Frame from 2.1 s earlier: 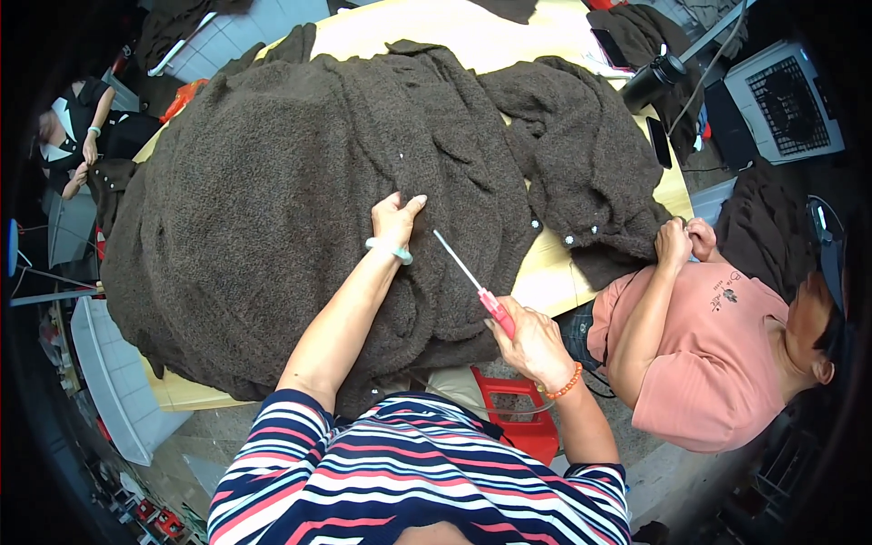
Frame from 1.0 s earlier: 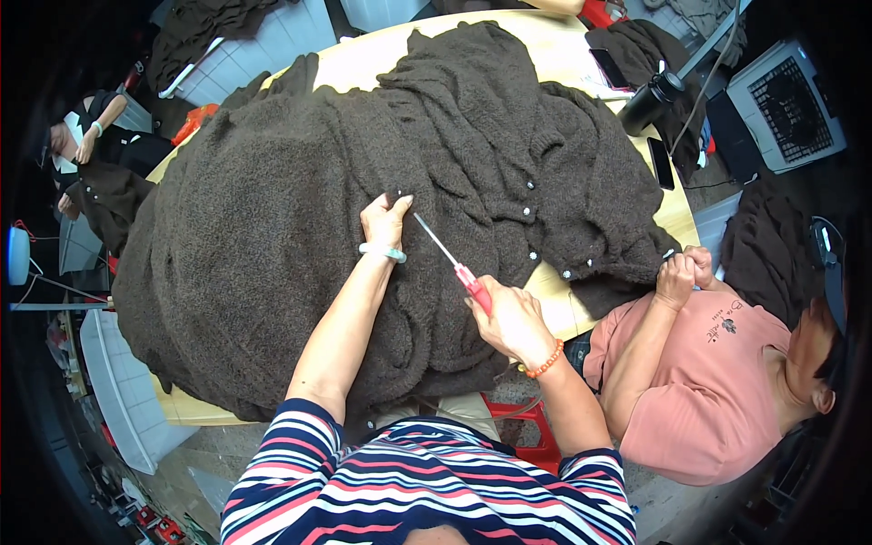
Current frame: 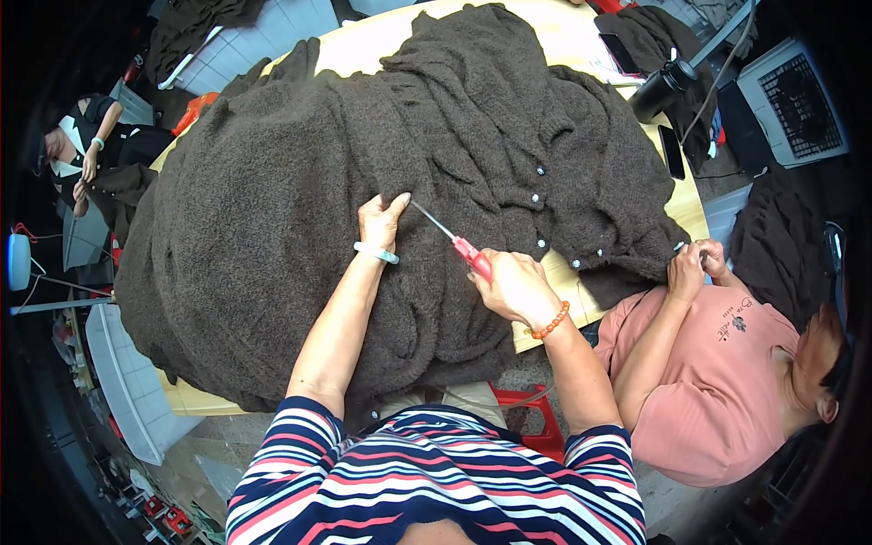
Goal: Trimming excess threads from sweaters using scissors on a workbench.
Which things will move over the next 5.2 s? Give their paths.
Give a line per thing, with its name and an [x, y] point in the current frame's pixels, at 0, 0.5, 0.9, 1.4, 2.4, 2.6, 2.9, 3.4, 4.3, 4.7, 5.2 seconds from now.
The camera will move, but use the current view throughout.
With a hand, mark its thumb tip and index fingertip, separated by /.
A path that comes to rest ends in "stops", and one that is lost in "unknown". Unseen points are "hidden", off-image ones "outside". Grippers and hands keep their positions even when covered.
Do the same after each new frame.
red-handled air blow gun: [463, 248] [484, 358] [526, 314] [458, 353] [281, 396] [313, 399] [486, 360] [504, 358] [349, 299] [467, 353] [395, 355]
brown buttoned sweater: [327, 232] [325, 259] [307, 301] [307, 301] [234, 333] [227, 314] [332, 268] [327, 274] [318, 265] [316, 269] [288, 272]
left hand: [406, 197]/[404, 190] [420, 260]/[422, 268] [478, 362]/[483, 344] [370, 425]/[336, 399] [53, 287]/[51, 262] unknown
right hand: [471, 276]/[481, 269] [498, 375]/[506, 368] [519, 334]/[529, 331] [437, 374]/[461, 376] [302, 434]/[303, 423] [331, 447]/[341, 435] [468, 392]/[495, 400] [512, 361]/[519, 341] [366, 323]/[383, 316] [466, 372]/[476, 365] [404, 371]/[411, 361]

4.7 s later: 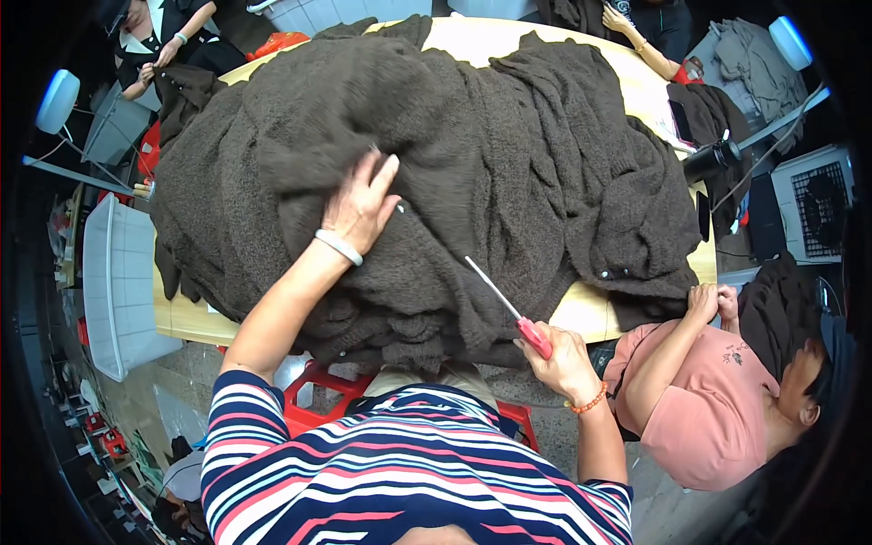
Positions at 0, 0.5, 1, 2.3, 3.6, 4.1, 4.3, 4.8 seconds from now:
red-handled air blow gun: [526, 327] [472, 308] [405, 276] [499, 317] [581, 257] [396, 240] [323, 236] [320, 229]
brown buttoned sweater: [388, 218] [366, 209] [368, 208] [387, 227] [393, 218] [156, 363] [125, 376] [81, 306]
left hand: [395, 202]/[396, 161] [332, 153]/[325, 134] [327, 162]/[338, 170] [424, 283]/[430, 257] [440, 276]/[446, 254] [93, 347]/[90, 321] [84, 353]/[79, 335] [58, 320]/[55, 320]
right hand: [521, 344]/[530, 341] [477, 324]/[486, 317] [415, 295]/[435, 294] [497, 338]/[509, 337] [564, 280]/[567, 263] [380, 229]/[372, 214] [323, 258]/[328, 251] [316, 249]/[321, 246]

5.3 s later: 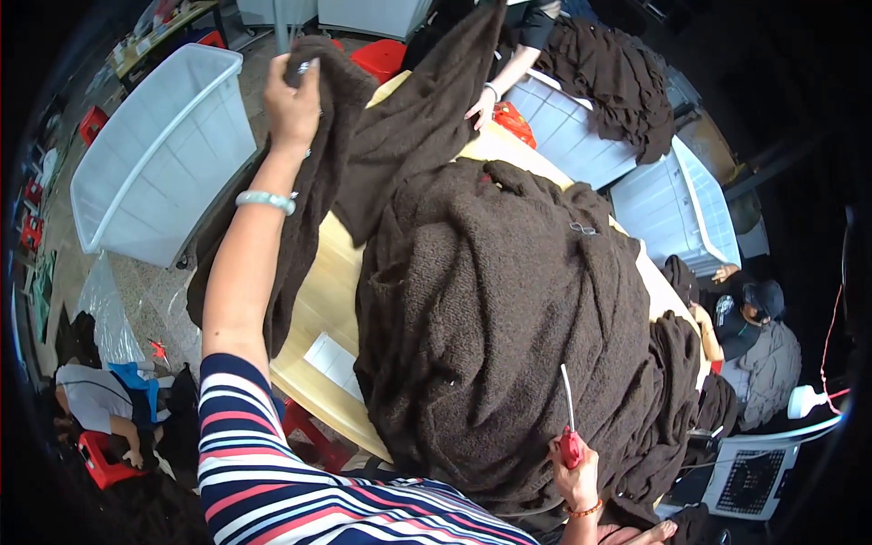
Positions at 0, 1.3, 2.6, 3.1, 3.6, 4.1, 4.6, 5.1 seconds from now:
red-handled air blow gun: [571, 440] [605, 516] [596, 504] [606, 500] [631, 453] [625, 470] [622, 435] [609, 472]
brown buttoned sweater: [497, 320] [497, 320] [534, 348] [513, 337] [470, 305] [499, 330] [509, 327] [505, 322]
left hand: [316, 59]/[303, 56] [573, 496]/[592, 478] [584, 494]/[626, 486] [600, 461]/[607, 456] [486, 444]/[501, 431] [608, 382]/[626, 352] [579, 422]/[605, 392] [610, 380]/[625, 349]
right hand: [554, 449]/[556, 447] [598, 520]/[595, 520] [591, 509]/[591, 510] [600, 505]/[597, 505] [626, 461]/[624, 459] [619, 479]/[622, 472] [616, 452]/[620, 450] [603, 486]/[607, 483]

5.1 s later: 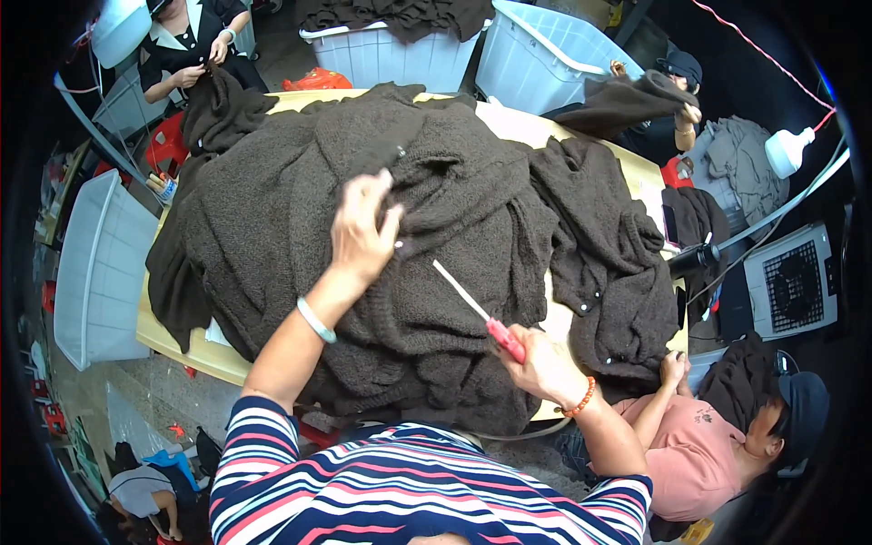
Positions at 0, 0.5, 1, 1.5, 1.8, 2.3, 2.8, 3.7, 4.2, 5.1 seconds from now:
red-handled air blow gun: [497, 330] [475, 240] [455, 243] [460, 297] [449, 332] [551, 345] [530, 368] [545, 318] [550, 316] [538, 302]
brown buttoned sweater: [409, 245] [404, 240] [397, 239] [398, 240] [401, 251] [418, 244] [422, 241] [423, 237] stops
left hand: [403, 217]/[388, 176] [382, 168]/[379, 161] [376, 179]/[385, 170] [379, 226]/[384, 195] [392, 305]/[391, 251] [353, 263]/[347, 248] [477, 276]/[465, 281] [488, 249]/[485, 246] [495, 218]/[492, 221] [482, 249]/[485, 240]
right hand: [497, 351]/[509, 347] [475, 268]/[492, 268] [463, 272]/[476, 268] [473, 321]/[480, 310] [466, 357]/[476, 348] [546, 360]/[552, 362] [535, 384]/[539, 383] [551, 334]/[554, 336] [556, 331]/[558, 332] [545, 317]/[549, 321]

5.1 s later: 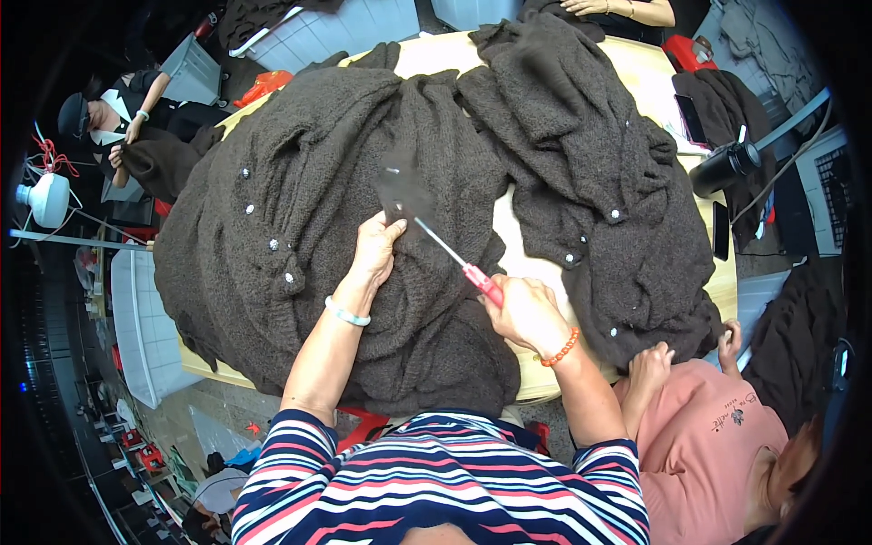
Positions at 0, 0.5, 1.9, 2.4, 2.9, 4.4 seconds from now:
red-handled air blow gun: [476, 275] [486, 261] [463, 243] [463, 241] [488, 272] [429, 340]
brown buttoned sweater: [354, 225] [355, 218] [361, 219] [362, 216] [361, 223] [325, 235]
left hand: [406, 220]/[410, 207] [403, 158]/[402, 154] [404, 192]/[409, 180] [406, 192]/[411, 181] [398, 197]/[406, 193] [301, 241]/[288, 217]
right hand: [485, 295]/[498, 296] [490, 279]/[502, 281] [477, 262]/[490, 261] [479, 261]/[491, 260] [497, 295]/[507, 296] [440, 360]/[447, 355]

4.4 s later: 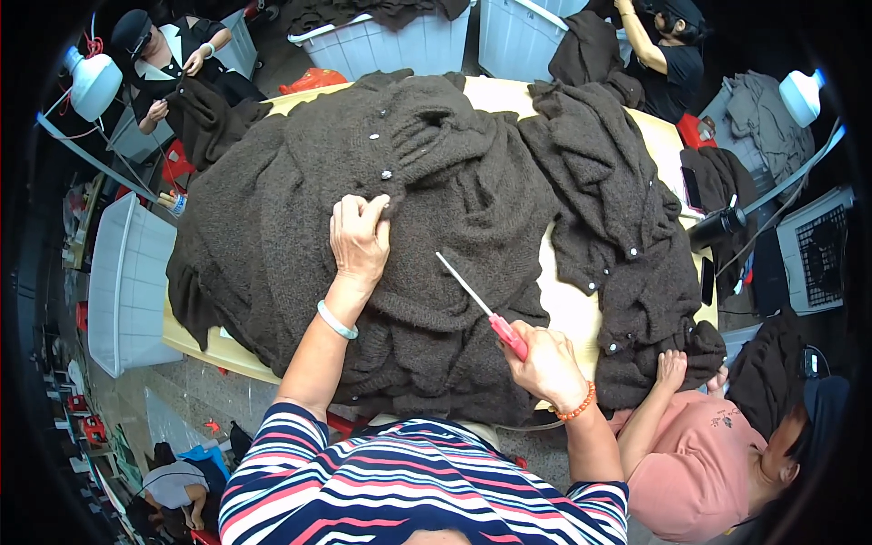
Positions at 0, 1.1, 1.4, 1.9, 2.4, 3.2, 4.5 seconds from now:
red-handled air blow gun: [500, 326] [485, 313] [486, 312] [486, 305] [493, 327] [536, 331] hidden
brown buttoned sweater: [409, 218] [413, 222] [414, 221] [408, 222] [408, 224] [434, 233] [675, 340]
left hand: [379, 219]/[379, 190] [421, 233]/[391, 216] [411, 218]/[396, 206] [412, 253]/[412, 242] [426, 291]/[432, 279] [410, 284]/[422, 255] [741, 294]/[748, 259]
right hand: [509, 344]/[515, 340] [496, 333]/[501, 329] [496, 331]/[501, 327] [495, 323]/[502, 323] [503, 341]/[513, 341] [535, 346]/[539, 344] [690, 334]/[686, 327]

